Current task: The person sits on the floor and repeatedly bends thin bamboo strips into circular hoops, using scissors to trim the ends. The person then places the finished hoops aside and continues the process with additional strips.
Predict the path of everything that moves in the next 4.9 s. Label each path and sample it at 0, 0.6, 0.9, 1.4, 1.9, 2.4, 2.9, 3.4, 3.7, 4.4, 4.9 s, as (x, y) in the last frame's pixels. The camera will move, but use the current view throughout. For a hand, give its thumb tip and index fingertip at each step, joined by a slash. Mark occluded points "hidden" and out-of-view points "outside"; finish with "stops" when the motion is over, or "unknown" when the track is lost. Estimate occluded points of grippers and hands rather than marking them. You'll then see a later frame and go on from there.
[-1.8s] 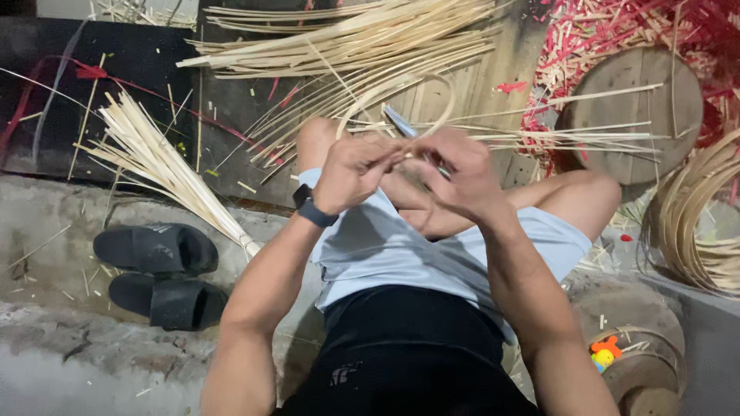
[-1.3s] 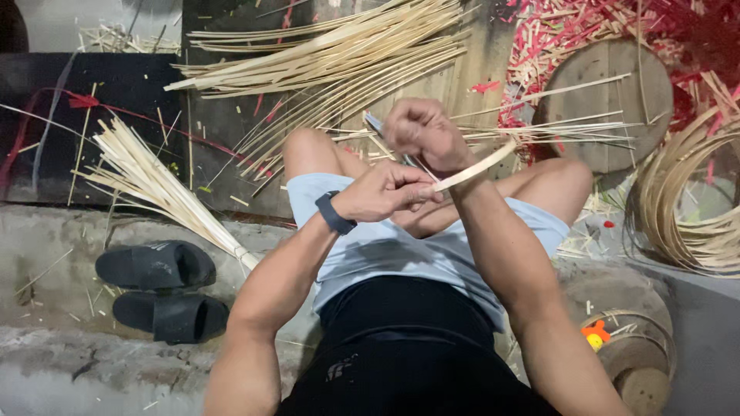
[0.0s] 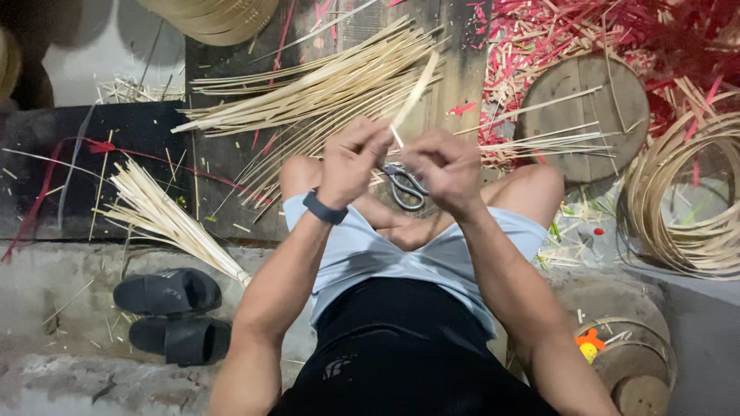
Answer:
metal scissors: (400, 183) (400, 183) (400, 183) (400, 183) (400, 183) (400, 183) (400, 183) (385, 163) (394, 170) (377, 182) (404, 163)
flat bamboo hoop strip: (413, 102) (450, 167) (386, 159) (387, 174) (399, 195) (372, 152) (345, 189) (292, 125) (314, 119) (333, 115) (284, 144)
thin bamboo binding strip: (397, 136) (394, 128) (393, 123) (392, 117) (364, 152) (341, 183) (320, 209) (314, 132) hidden hidden hidden
left hand: (387, 142)/(397, 123) (386, 145)/(390, 143) (389, 141)/(391, 136) (399, 145)/(405, 141) (404, 137)/(399, 151) (348, 154)/(346, 141) (310, 200)/(313, 192) (286, 147)/(284, 138) (283, 146)/(291, 137) (323, 149)/(326, 144) (262, 153)/(268, 153)
right hand: (406, 153)/(406, 148) (395, 132)/(395, 128) (399, 148)/(395, 142) (414, 134)/(419, 131) (409, 151)/(411, 142) (359, 150)/(359, 166) (325, 226)/(339, 233) (399, 180)/(412, 169) (411, 195)/(417, 181) (387, 203)/(406, 193) (407, 187)/(426, 180)

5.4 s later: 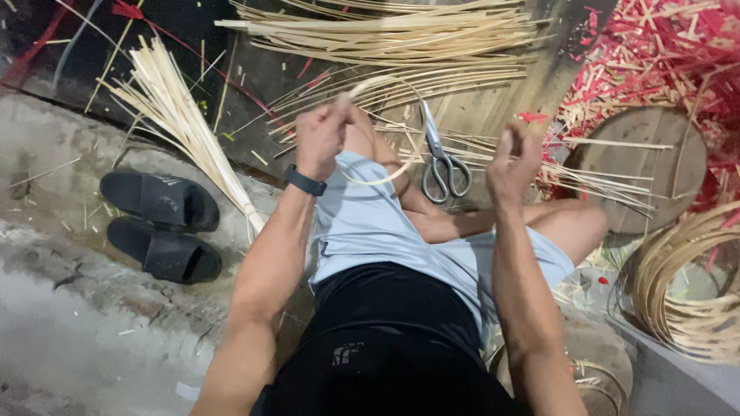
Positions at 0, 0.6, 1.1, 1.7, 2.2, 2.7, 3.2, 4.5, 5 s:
flat bamboo hoop strip: (379, 129) (426, 213) (405, 183) hidden hidden hidden hidden hidden hidden
flat bamboo hoop strip: hidden hidden hidden hidden (440, 37) (431, 124) (360, 175) (363, 177) (388, 190)
left hand: (346, 101)/(354, 122) (427, 96)/(415, 155) (404, 113)/(397, 144) (307, 133)/(302, 123) (313, 89)/(314, 82) (238, 117)/(228, 108) (307, 109)/(318, 107) (374, 171)/(364, 182) (364, 157)/(367, 175)
right hand: (497, 136)/(502, 127) (422, 164)/(426, 157) (443, 155)/(444, 149) (554, 84)/(547, 78) (533, 127)/(524, 123) (572, 105)/(634, 107) (436, 106)/(436, 82) (378, 178)/(379, 168) (389, 165)/(406, 144)

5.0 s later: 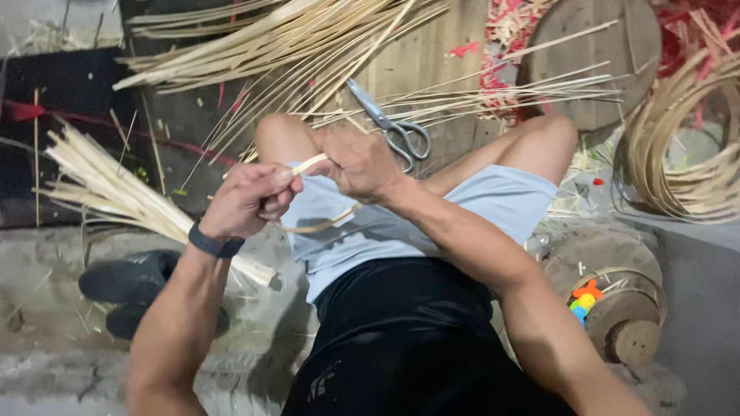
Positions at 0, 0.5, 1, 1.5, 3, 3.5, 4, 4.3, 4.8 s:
flat bamboo hoop strip: (320, 194) (354, 148) (327, 80) (318, 81) (382, 99) (253, 43) (241, 57) (392, 93) (344, 75)
thin bamboo binding strip: hidden hidden hidden hidden hidden hidden (236, 104) (358, 153) (285, 87)
left hand: (284, 172)/(296, 187) (291, 140)/(306, 151) (254, 111)/(271, 106) (267, 110)/(291, 109) (344, 138)/(359, 138) (244, 99)/(253, 107) (333, 112)/(339, 123) (346, 123)/(362, 137) (344, 125)/(352, 112)
right hand: (308, 171)/(317, 144) (398, 102)/(393, 96) (481, 42)/(481, 45) (467, 48)/(462, 50) (347, 98)/(354, 104) (457, 67)/(468, 43) (324, 99)/(330, 100) (384, 78)/(386, 83) (351, 115)/(345, 113)

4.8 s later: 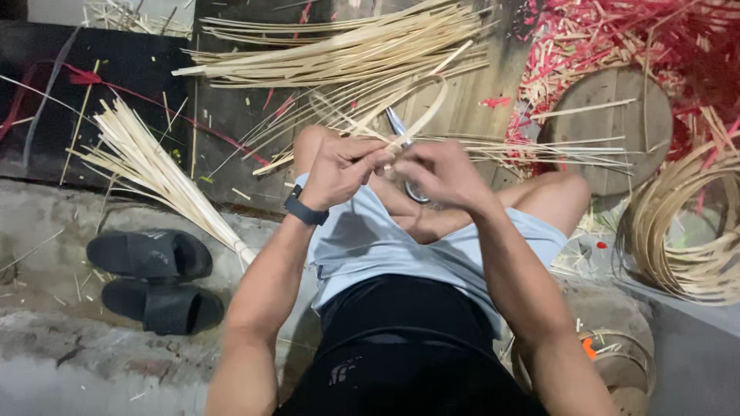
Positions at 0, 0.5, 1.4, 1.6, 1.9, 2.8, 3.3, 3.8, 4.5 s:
flat bamboo hoop strip: (399, 113) (405, 106) (419, 111) (468, 163) (389, 104) (462, 124) (374, 183) (379, 204) (343, 149)
thin bamboo binding strip: (345, 116) (349, 183) (400, 152) (415, 119) (402, 139) hidden hidden hidden hidden
left hand: (390, 157)/(398, 146) (375, 151)/(383, 158) (387, 151)/(396, 155) (417, 182)/(428, 191) (389, 156)/(400, 140) (387, 151)/(387, 139) (382, 151)/(386, 151) (379, 150)/(391, 161) (338, 155)/(339, 146)
right hand: (400, 150)/(394, 146) (411, 176)/(410, 181) (416, 168)/(414, 161) (393, 143)/(393, 143) (409, 148)/(404, 137) (393, 140)/(388, 137) (393, 156)/(393, 151) (407, 163)/(409, 155) (349, 160)/(350, 166)

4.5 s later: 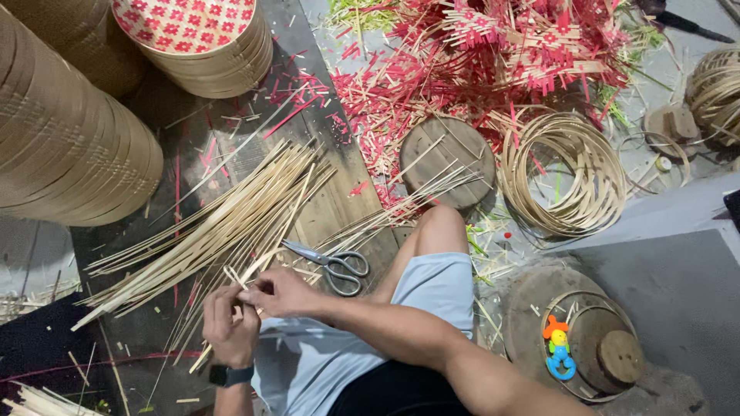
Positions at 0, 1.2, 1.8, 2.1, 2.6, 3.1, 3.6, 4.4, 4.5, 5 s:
metal scissors: (327, 262) (327, 262) (335, 277) (334, 279) (316, 267) (328, 267) (302, 266) stops
flat bamboo hoop strip: (240, 287) (198, 299) (208, 281) (231, 236) (257, 228) (239, 257) (275, 263) (326, 287) (323, 286) (302, 246)
left hand: (239, 294)/(234, 286) (175, 336)/(165, 326) (169, 310)/(174, 302) (212, 259)/(211, 252) (248, 251)/(248, 244) (217, 258)/(214, 254) (210, 252)/(225, 246) (257, 205)/(285, 244) (260, 207)/(285, 244) (254, 211)/(250, 236)
right hand: (250, 292)/(256, 296) (339, 248)/(337, 249) (348, 288)/(349, 281) (338, 293)/(345, 277) (326, 286)/(338, 272) (330, 284)/(345, 274) (335, 211)/(335, 203) (290, 249)/(288, 245) (287, 238)/(282, 232) (314, 189)/(331, 210)

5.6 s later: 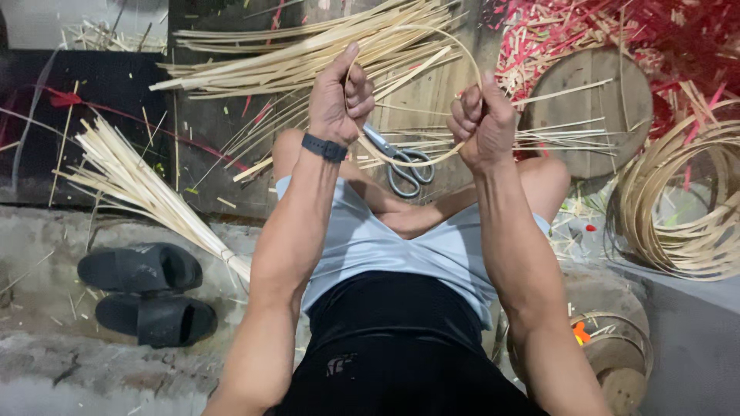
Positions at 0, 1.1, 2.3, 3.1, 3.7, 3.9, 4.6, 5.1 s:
flat bamboo hoop strip: hidden (374, 84) (305, 177) (316, 179) (324, 176) (326, 174) (360, 144) (283, 82)
left hand: (348, 44)/(348, 77) (260, 122)/(254, 117) (155, 146)/(156, 134) (327, 151)/(325, 162) (328, 158)/(327, 162) (334, 163)/(331, 170) (324, 123)/(341, 135) (206, 100)/(224, 105)
right hand: (494, 74)/(477, 103) (454, 105)/(443, 110) (430, 70)/(442, 49) (348, 168)/(323, 164) (345, 165)/(342, 153) (344, 169)/(340, 161) (385, 105)/(396, 114) (368, 124)/(368, 112)

